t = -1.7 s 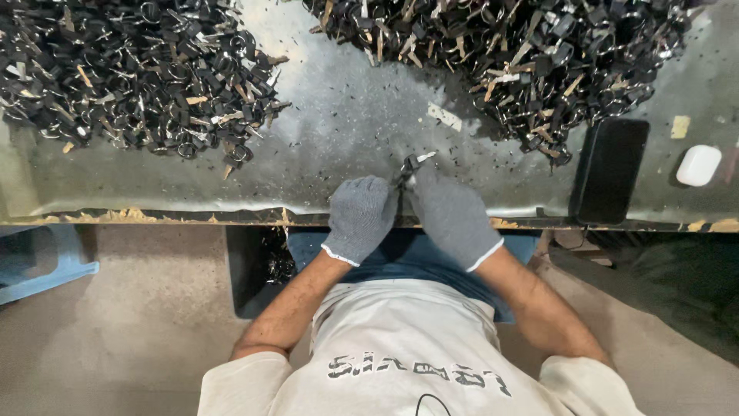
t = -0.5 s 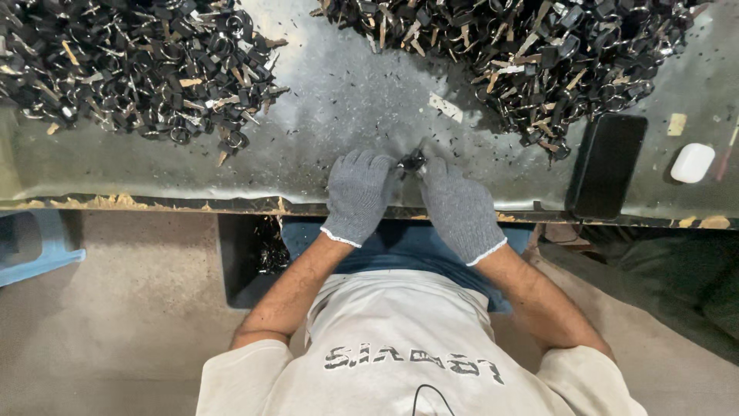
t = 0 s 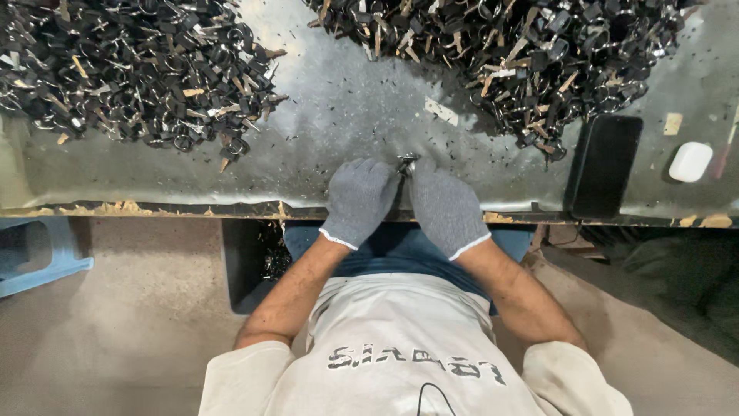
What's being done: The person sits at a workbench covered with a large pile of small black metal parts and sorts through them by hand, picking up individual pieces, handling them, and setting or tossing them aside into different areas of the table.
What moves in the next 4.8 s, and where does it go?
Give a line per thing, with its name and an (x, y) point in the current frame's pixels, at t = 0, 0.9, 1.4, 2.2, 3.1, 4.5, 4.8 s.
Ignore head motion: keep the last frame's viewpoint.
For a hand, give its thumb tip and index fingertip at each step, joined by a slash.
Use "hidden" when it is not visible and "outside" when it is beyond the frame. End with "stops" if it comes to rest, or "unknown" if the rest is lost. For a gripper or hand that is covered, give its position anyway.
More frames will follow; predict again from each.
black-headed keys on a ring: (405, 162) (265, 124) stops
black-headed keys on a ring: hidden (411, 157) (403, 155) (401, 161) (395, 157) (394, 159) (409, 158)
small metal trimming blade: (410, 169) (427, 174) (419, 174) (404, 174) (403, 177) (408, 188) (415, 174)
left hand: (395, 177)/(389, 176) (398, 175)/(403, 159) (386, 174)/(386, 166) (390, 178)/(391, 167) (386, 183)/(383, 178) (368, 167)/(355, 130) (403, 164)/(405, 149)
right hand: (415, 179)/(429, 158) (426, 198)/(445, 173) (402, 182)/(413, 175) (416, 178)/(422, 165) (406, 191)/(417, 164) (408, 198)/(418, 172) (409, 191)/(422, 166)

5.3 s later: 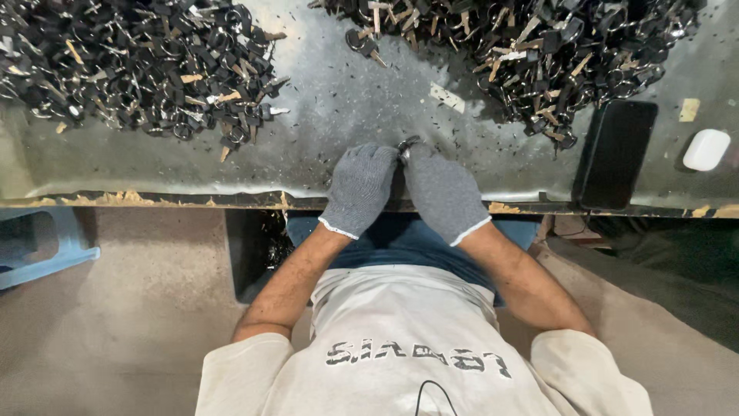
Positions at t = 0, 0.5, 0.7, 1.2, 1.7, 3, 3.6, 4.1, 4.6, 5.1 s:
black-headed keys on a ring: (406, 147) (395, 142) (394, 137) (402, 158) (400, 150) (278, 110) stops
black-headed keys on a ring: (364, 45) (364, 45) (364, 45) (364, 45) (364, 45) (402, 146) (405, 145) (400, 152) (403, 133) (406, 137)
small metal trimming blade: (405, 156) hidden hidden hidden (412, 157) (410, 151) (409, 154) (426, 163) (413, 160) hidden
left hand: (388, 166)/(393, 155) (384, 164)/(381, 125) (387, 169)/(400, 147) (392, 178)/(387, 168) (390, 167)/(380, 169) (391, 164)/(390, 153) (391, 163)/(390, 154) (387, 161)/(391, 132) (395, 159)/(391, 141) (389, 167)/(391, 154)
right hand: (407, 168)/(419, 157) (410, 172)/(419, 158) (404, 181)/(413, 141) (413, 177)/(424, 163) (411, 173)/(424, 151) (411, 165)/(422, 154) (412, 170)/(426, 150) (416, 181)/(433, 163) (409, 174)/(424, 139) (414, 170)/(422, 158)

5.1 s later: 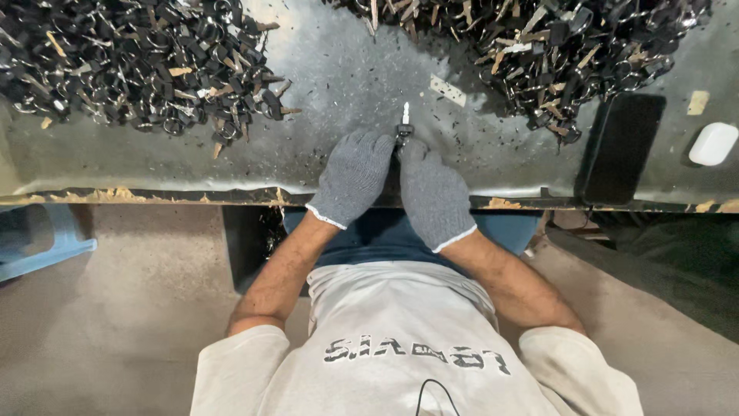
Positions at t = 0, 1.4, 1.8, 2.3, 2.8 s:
black-headed keys on a ring: (404, 131) (400, 133) (399, 133) (404, 146) (404, 141)
small metal trimming blade: hidden (409, 142) (409, 150) (409, 160) (413, 149)
left hand: (387, 161)/(389, 148) (385, 159)/(388, 132) (382, 162)/(395, 136) (384, 160)/(375, 156) (391, 165)/(383, 166)
right hand: (412, 164)/(422, 151) (406, 159)/(418, 144) (400, 167)/(406, 152) (423, 171)/(429, 156) (410, 170)/(419, 150)

